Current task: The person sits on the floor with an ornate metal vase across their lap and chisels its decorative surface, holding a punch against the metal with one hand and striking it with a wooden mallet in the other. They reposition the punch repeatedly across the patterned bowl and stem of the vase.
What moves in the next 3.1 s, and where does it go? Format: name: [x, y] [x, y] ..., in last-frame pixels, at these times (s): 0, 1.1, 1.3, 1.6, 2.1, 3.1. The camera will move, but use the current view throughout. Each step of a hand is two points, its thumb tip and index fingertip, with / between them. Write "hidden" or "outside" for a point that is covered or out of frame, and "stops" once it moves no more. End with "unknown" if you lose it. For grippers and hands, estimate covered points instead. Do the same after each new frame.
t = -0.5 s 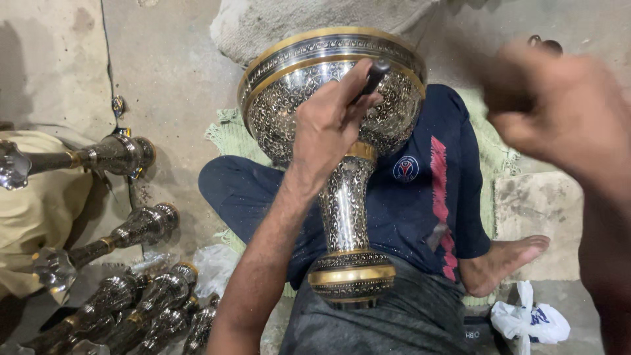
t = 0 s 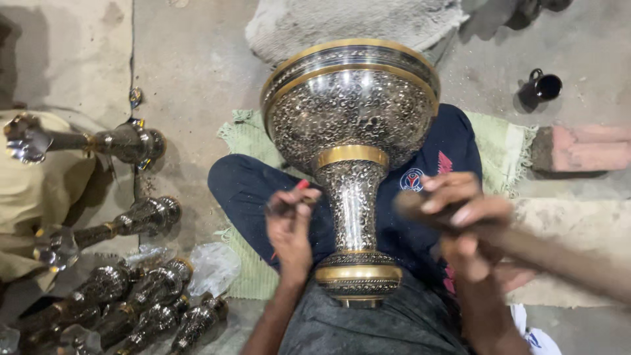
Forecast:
ornate black and gold metal vase: [352, 153] [355, 165] [350, 169] [349, 184] stops
small metal punch: [282, 207] [314, 201] [281, 199] [289, 236] [337, 319] [275, 171]
wooden stick mallet: [523, 247] [482, 273] [491, 195] [402, 126] [316, 194] [490, 186]
left hand: [307, 203]/[295, 196] [355, 207]/[326, 201] [328, 206]/[296, 194] [325, 228]/[309, 234] [347, 314]/[348, 302] [286, 181]/[280, 160]
right hand: [463, 246]/[463, 213] [446, 245]/[425, 233] [442, 202]/[439, 192] [399, 217]/[393, 200] [377, 261]/[354, 240] [440, 226]/[472, 197]

